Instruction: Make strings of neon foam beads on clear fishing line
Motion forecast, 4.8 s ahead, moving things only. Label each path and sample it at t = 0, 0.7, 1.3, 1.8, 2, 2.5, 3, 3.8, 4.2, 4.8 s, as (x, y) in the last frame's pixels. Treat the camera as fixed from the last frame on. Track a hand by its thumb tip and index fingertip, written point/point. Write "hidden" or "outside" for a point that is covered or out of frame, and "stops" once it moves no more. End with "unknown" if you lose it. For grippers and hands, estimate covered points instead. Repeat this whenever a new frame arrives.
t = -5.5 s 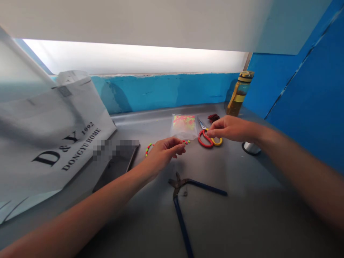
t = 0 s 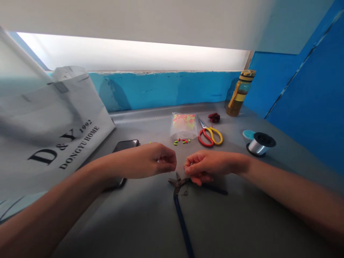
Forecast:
clear fishing line piece with neon bead: (180, 167) (180, 163) (183, 162) (183, 159) (182, 159) (185, 159) (190, 149) (192, 148) (189, 145) (189, 145)
left hand: (174, 167)/(172, 172) (173, 163)/(174, 167) (181, 164)/(179, 174) (183, 164)/(181, 171) (182, 165)/(181, 172) (179, 155)/(183, 153) (171, 147)/(172, 142) (187, 151)/(187, 154) (182, 144)/(183, 141) (182, 144)/(182, 143)
right hand: (186, 176)/(191, 177) (184, 174)/(190, 178) (185, 173)/(184, 175) (187, 165)/(194, 171) (185, 166)/(187, 172) (186, 160)/(187, 166) (191, 147)/(191, 152) (195, 144)/(197, 149) (193, 151)/(196, 155) (192, 153)/(196, 157)

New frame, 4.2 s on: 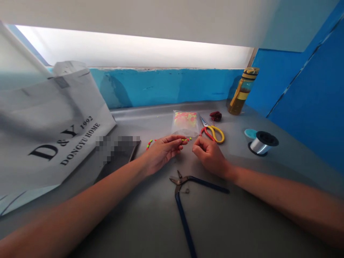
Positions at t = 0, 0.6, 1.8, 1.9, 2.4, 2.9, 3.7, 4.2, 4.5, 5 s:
blue-handled pliers: (182, 183) (182, 183) (182, 183) (182, 183) (182, 183) (181, 182) (186, 160) stops
left hand: (183, 142)/(184, 139) (184, 142)/(183, 140) (183, 142)/(183, 136) (184, 143)/(184, 136) (187, 155)/(187, 154) (181, 186)/(187, 184) (184, 159)/(184, 152) (188, 138)/(188, 135) (190, 143)/(189, 143) (191, 146)/(191, 147)
right hand: (194, 149)/(198, 153) (193, 151)/(197, 155) (190, 154)/(192, 158) (189, 155)/(189, 159) (191, 150)/(192, 154) (191, 148)/(191, 152) (191, 146)/(190, 150) (190, 151)/(188, 154) (190, 152)/(187, 156) (192, 151)/(190, 148)

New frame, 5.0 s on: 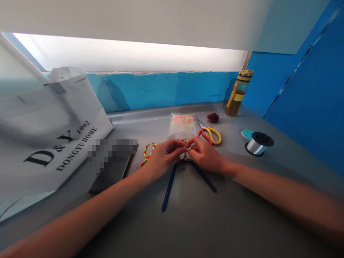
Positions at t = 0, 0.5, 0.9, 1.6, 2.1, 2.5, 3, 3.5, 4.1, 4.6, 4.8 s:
left hand: (188, 149)/(188, 150) (187, 152)/(188, 152) (187, 153)/(185, 147) (187, 154)/(185, 144) (188, 153)/(189, 144) (189, 154)/(189, 148) (189, 156)/(188, 151) (189, 158)/(189, 153) (189, 159)/(188, 157) (188, 156)/(189, 153) (187, 153)/(189, 149)
right hand: (190, 153)/(187, 150) (189, 155)/(190, 153) (188, 157)/(186, 152) (185, 154)/(186, 153) (186, 155)/(187, 154) (186, 155)/(187, 154) (184, 156)/(188, 156) (186, 158)/(188, 158) (186, 159)/(187, 162) (185, 155)/(186, 157) (186, 152)/(185, 153)

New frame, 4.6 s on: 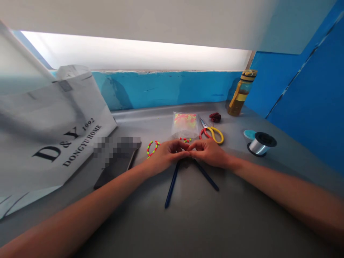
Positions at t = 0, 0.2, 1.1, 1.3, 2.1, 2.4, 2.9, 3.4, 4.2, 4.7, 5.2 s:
blue-handled pliers: (186, 161) (186, 161) (186, 161) (186, 161) (186, 161) (186, 161) (188, 177) (199, 121) (196, 133) (194, 142) (193, 143)
left hand: (191, 154)/(191, 152) (190, 151)/(191, 148) (188, 145)/(184, 143) (188, 146)/(184, 144) (188, 145)/(183, 144) (187, 145)/(183, 144) (188, 146)/(184, 145) (189, 148)/(185, 146) (189, 149)/(186, 148) (188, 150)/(185, 148) (188, 147)/(183, 146)
right hand: (188, 154)/(188, 156) (188, 150)/(188, 152) (191, 156)/(193, 160) (193, 161)/(199, 164) (198, 149)/(205, 153) (198, 158)/(207, 162) (207, 177)/(211, 177) (211, 128)/(224, 132) (197, 142)/(196, 147) (195, 152)/(198, 147) (191, 151)/(196, 150)

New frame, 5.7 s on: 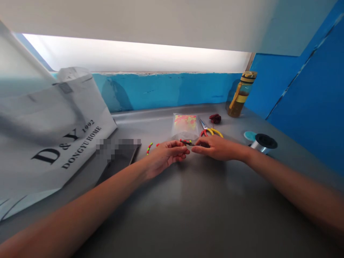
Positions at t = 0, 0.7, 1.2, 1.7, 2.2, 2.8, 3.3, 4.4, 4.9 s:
clear fishing line piece with neon bead: (187, 146) (186, 143) (185, 143) (185, 143) (188, 148) (188, 154) (189, 158) (197, 159) (197, 159)
left hand: (188, 150)/(185, 149) (185, 146)/(186, 145) (186, 146)/(186, 146) (186, 146)/(186, 146) (191, 151)/(189, 152) (193, 159)/(187, 156) (195, 163)/(189, 159) (193, 161)/(194, 159) (178, 152)/(187, 143)
right hand: (191, 151)/(195, 152) (191, 147)/(200, 154) (191, 145)/(197, 153) (190, 144)/(198, 154) (194, 135)/(199, 148) (193, 138)/(200, 151) (193, 139)/(200, 152) (192, 141)/(198, 151) (192, 142)/(199, 152)

